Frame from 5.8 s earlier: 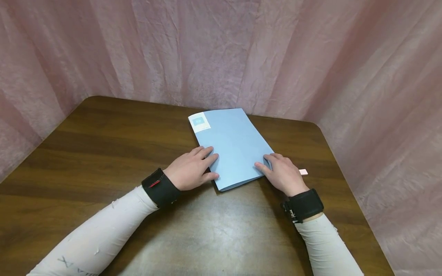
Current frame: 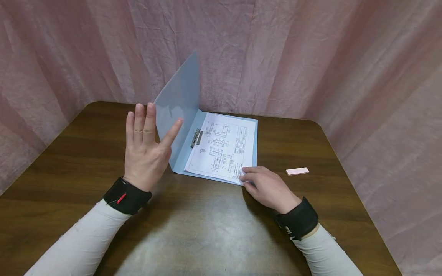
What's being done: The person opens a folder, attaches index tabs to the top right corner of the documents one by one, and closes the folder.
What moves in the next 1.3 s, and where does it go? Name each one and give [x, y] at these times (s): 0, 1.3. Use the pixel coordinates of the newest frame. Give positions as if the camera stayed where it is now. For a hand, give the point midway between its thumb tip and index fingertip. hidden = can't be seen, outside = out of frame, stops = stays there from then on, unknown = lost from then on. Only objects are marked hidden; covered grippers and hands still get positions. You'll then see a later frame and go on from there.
left hand: [172, 130] [196, 157]

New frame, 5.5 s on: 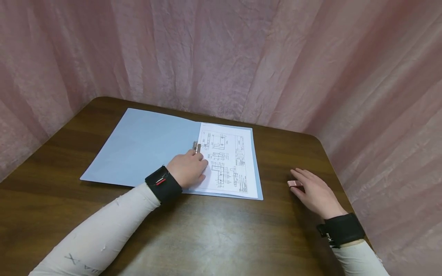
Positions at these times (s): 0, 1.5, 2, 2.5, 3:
pad of pink index tabs: [295, 183] [292, 181] [289, 177] [269, 163] [252, 159]
right hand: [288, 180] [292, 185] [289, 180] [269, 166] [252, 160]

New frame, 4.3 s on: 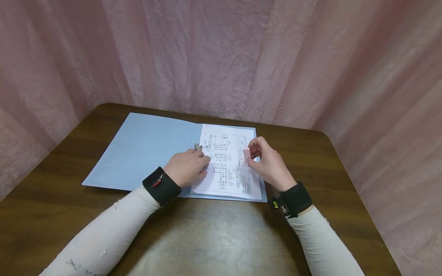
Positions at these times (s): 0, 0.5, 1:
pad of pink index tabs: [247, 155] [240, 152] [230, 155]
left hand: [206, 167] [211, 157] [219, 156]
right hand: [245, 153] [241, 153] [231, 154]

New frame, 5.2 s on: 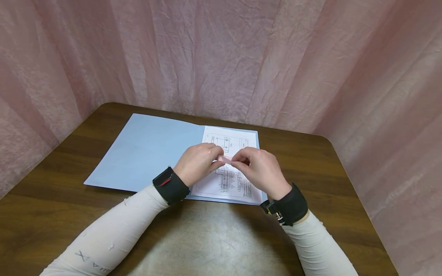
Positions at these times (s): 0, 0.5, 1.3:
single pink index tab: [227, 160] [228, 161] [235, 155]
right hand: [229, 164] [231, 167] [242, 157]

